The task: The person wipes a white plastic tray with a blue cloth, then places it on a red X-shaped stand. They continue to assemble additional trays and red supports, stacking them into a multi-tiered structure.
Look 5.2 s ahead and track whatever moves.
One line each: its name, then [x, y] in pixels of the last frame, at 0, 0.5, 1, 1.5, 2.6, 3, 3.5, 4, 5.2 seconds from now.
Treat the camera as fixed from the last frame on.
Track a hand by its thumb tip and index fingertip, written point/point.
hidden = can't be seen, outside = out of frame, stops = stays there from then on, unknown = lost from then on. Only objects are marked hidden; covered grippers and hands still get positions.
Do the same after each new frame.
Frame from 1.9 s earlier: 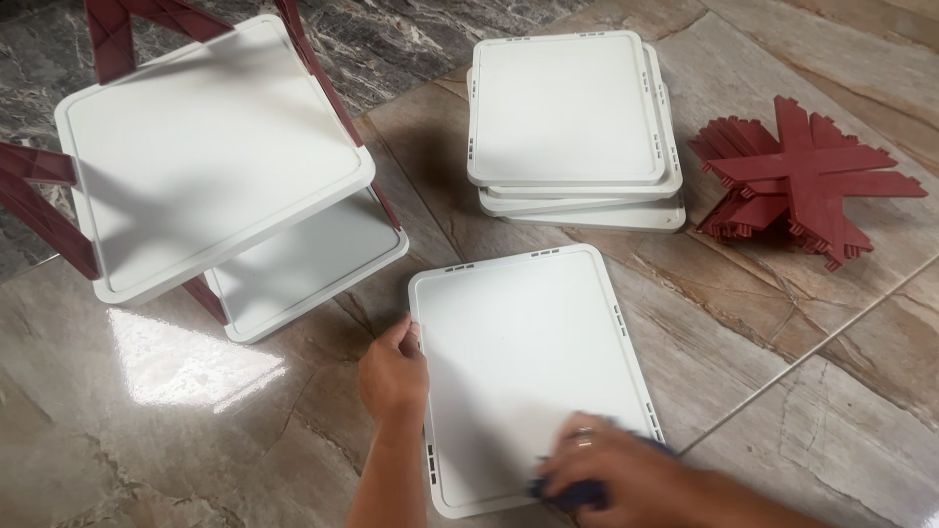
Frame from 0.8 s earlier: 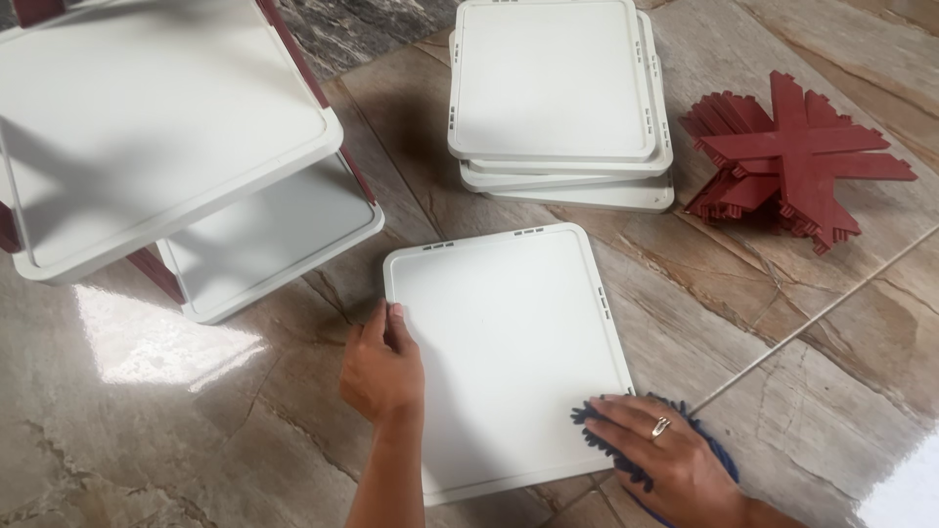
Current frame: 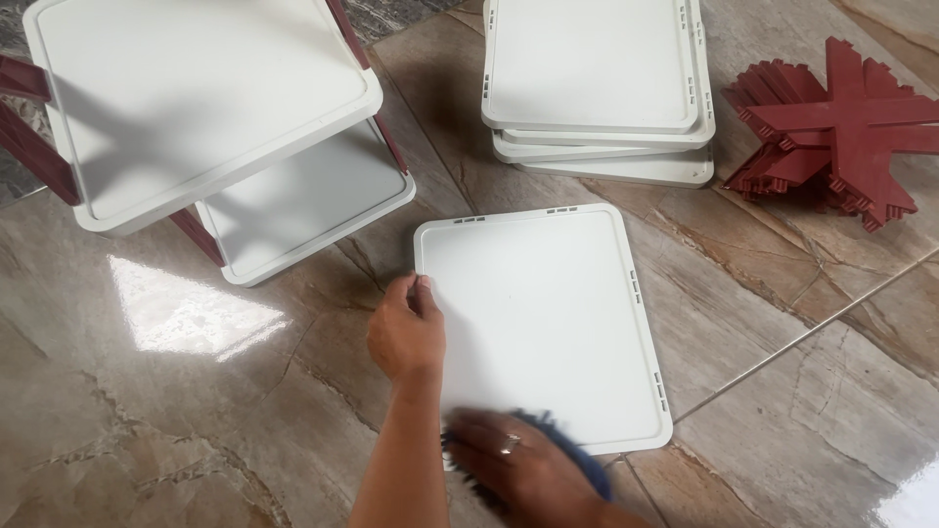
white square plastic tray: [537, 330] [537, 332] [533, 332] [537, 324] [620, 247] [679, 162] outside outside hidden
blue cleaning cloth: [540, 452] [543, 458] [644, 461] [836, 407] outside outside hidden hidden hidden
left hand: [424, 282]/[415, 281] [423, 283]/[420, 283] [419, 278]/[417, 280] [420, 278]/[413, 280] [431, 242]/[448, 225] [394, 127]/[431, 113] outside outside unknown
right hand: [475, 479]/[444, 444] [496, 516]/[494, 513] [625, 502]/[632, 489] [725, 354]/[703, 311] [780, 203]/[722, 229] [875, 83]/[795, 132] outside outside unknown

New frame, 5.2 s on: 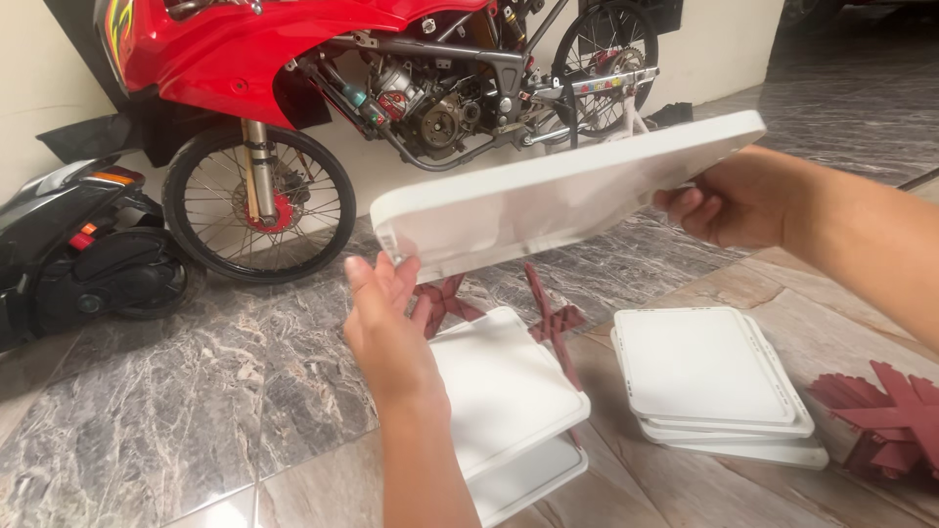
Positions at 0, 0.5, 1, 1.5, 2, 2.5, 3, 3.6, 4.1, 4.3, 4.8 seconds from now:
white square plastic tray: [565, 198] [502, 224] [493, 224] [539, 218] [484, 207] [501, 235] [502, 249] [497, 244] stops
left hand: [349, 266]/[384, 259] [314, 285]/[347, 280] [336, 268]/[341, 281] [386, 247]/[385, 247] [334, 239]/[337, 251] [359, 251]/[362, 262] [369, 262]/[370, 273] [364, 259]/[370, 276] stops
right hand: [657, 168]/[646, 183] [578, 175]/[568, 197] [577, 178]/[562, 199] [615, 190]/[607, 208] [575, 151]/[543, 187] [596, 195]/[573, 215] [583, 214]/[571, 226] [585, 202]/[568, 219] [581, 197]/[563, 213] stops

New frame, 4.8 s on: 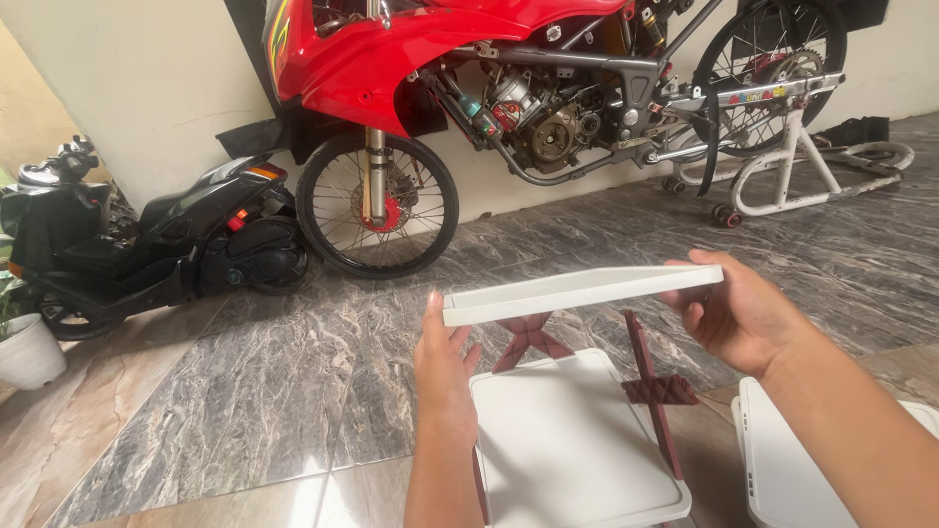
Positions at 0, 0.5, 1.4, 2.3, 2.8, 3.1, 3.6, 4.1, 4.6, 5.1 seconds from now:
white square plastic tray: [582, 290] [580, 291] [560, 331] [560, 357] [548, 365] [527, 378] [496, 385] [503, 385] stops
tiered white rack with red X supports: [575, 440] [575, 440] [575, 440] [575, 440] [593, 488] [598, 514] [582, 504] [571, 509] stops
left hand: [431, 298]/[446, 308] [431, 301]/[444, 313] [442, 360]/[447, 347] [453, 396]/[449, 381] [573, 376]/[534, 341] [638, 410]/[596, 365] [580, 425]/[575, 390] [582, 433]/[582, 381] [582, 436]/[583, 385] [581, 441]/[586, 389]
right hand: [698, 252]/[669, 269] [699, 248]/[671, 264] [673, 314]/[653, 305] [680, 346]/[662, 345] [664, 426]/[649, 386] [632, 466]/[617, 419] [567, 511]/[553, 458] [591, 439]/[593, 420] [588, 424]/[588, 415] [588, 421]/[586, 412]

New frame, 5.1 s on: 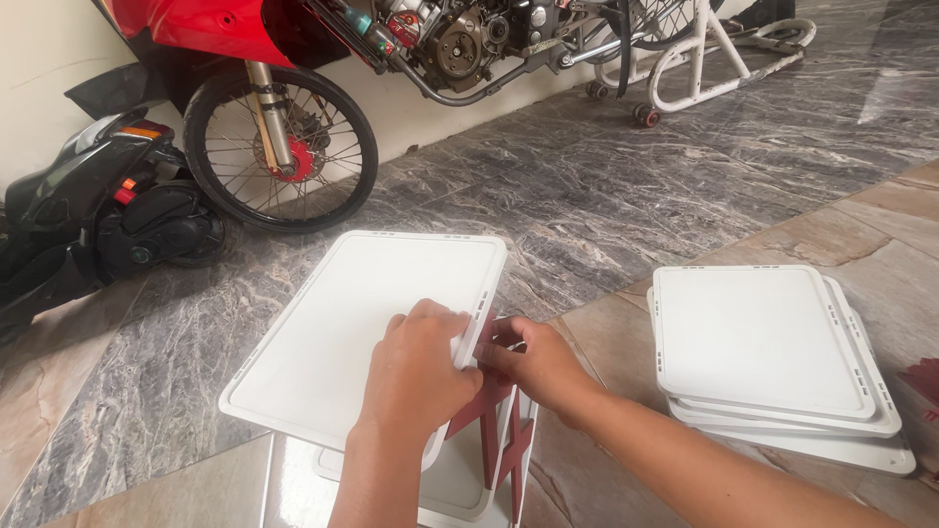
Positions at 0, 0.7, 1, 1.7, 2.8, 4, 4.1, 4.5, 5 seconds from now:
tiered white rack with red X supports: [467, 443] [466, 444] [462, 438] [460, 436] [432, 472] [410, 463] [411, 464] [407, 469] [426, 458]
left hand: [464, 375]/[468, 319] [472, 377]/[471, 326] [479, 350]/[470, 309] [482, 351]/[476, 324] [463, 339]/[455, 313] [486, 365]/[499, 307] [480, 361]/[498, 304] [484, 367]/[490, 309] [401, 323]/[382, 298]
right hand: [479, 352]/[483, 342] [496, 340]/[487, 317] [507, 277]/[503, 287] [493, 289]/[493, 298] [530, 343]/[525, 334] [485, 400]/[472, 354] [480, 397]/[469, 353] [479, 390]/[468, 354] [510, 394]/[494, 364]

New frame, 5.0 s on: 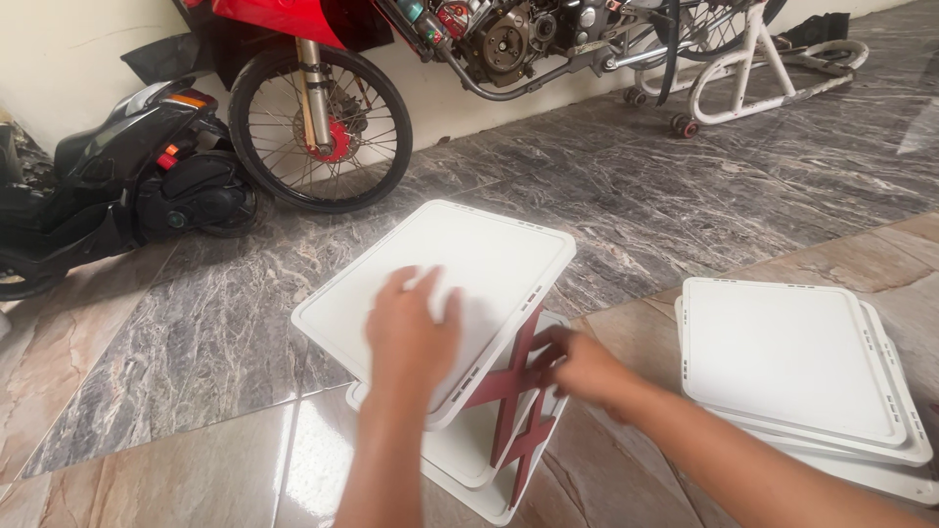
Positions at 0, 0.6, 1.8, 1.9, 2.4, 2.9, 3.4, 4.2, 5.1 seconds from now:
white square plastic tray: [434, 301] [444, 295] [480, 272] [481, 270] [485, 266] [505, 250] [521, 242] [519, 245] [471, 274]
tiered white rack with red X supports: [467, 422] [456, 419] [494, 394] [493, 394] [505, 388] [513, 371] [518, 359] [515, 359] [497, 384]
left hand: [455, 293]/[437, 269] [272, 352]/[269, 335] [421, 405]/[413, 402] [422, 405]/[413, 404] [442, 414]/[434, 416] [510, 408]/[513, 415] [548, 407]/[542, 403] [473, 415]/[467, 369] [514, 405]/[495, 390]
right hand: [546, 374]/[530, 346] [498, 414]/[529, 352] [530, 447]/[509, 398] [522, 452]/[493, 412] [547, 418]/[509, 410] [587, 368]/[563, 357] [611, 385]/[570, 355] [578, 423]/[560, 398] [604, 367]/[574, 341]

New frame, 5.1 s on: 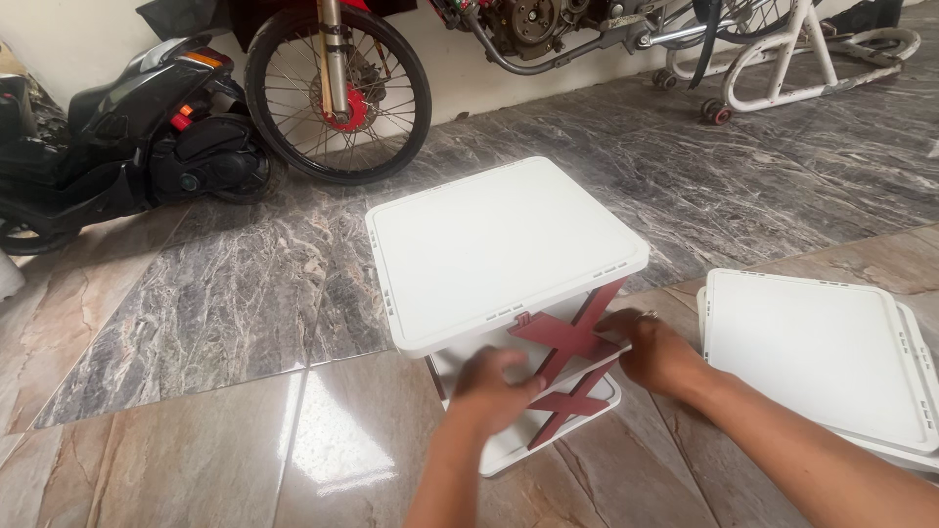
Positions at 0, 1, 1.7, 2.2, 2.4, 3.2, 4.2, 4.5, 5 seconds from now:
left hand: [539, 381]/[519, 365] [480, 291]/[489, 296] [488, 289]/[496, 295] [488, 290]/[499, 300] [487, 289]/[499, 302] [490, 294]/[497, 299] [600, 307]/[614, 252] [599, 298]/[613, 255] [586, 306]/[612, 261]
right hand: [632, 349]/[601, 321] [531, 335]/[547, 308] [526, 333]/[542, 310] [526, 332]/[541, 314] [528, 330]/[539, 313] [527, 329]/[540, 310] [615, 296]/[608, 284] [621, 292]/[605, 284] [616, 283]/[604, 286]

